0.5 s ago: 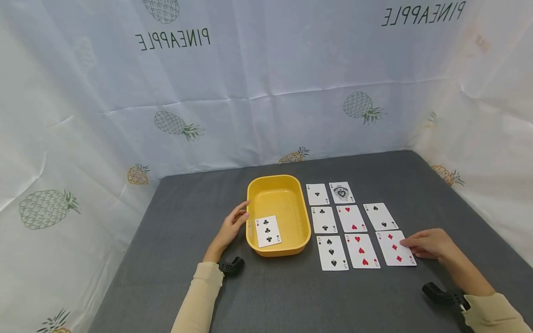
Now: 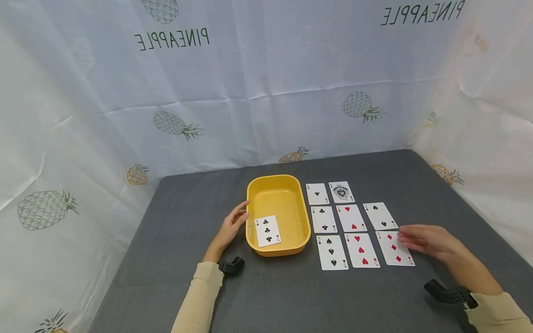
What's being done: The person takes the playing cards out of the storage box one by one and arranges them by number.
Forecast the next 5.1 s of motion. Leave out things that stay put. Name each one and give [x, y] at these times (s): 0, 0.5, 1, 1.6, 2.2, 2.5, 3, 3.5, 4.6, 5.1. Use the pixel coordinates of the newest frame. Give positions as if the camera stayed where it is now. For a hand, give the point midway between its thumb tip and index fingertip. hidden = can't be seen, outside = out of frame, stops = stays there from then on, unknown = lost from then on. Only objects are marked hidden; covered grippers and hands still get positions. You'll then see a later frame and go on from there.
three of clubs card: [268, 231] [268, 231] [268, 231] [268, 231] [264, 232] [264, 232] [264, 232] [264, 229] [300, 204] [332, 198]

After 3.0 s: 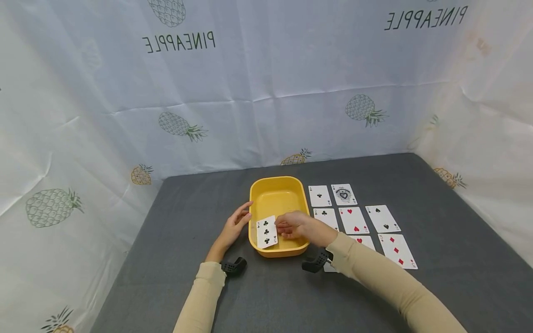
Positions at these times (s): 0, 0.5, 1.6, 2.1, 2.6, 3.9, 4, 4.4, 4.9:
three of clubs card: [266, 232] [266, 230] [303, 205] [334, 200] [362, 201] [425, 230] [431, 232] [430, 242] hidden
right hand: [274, 226] [272, 225] [312, 199] [345, 193] [375, 194] unknown

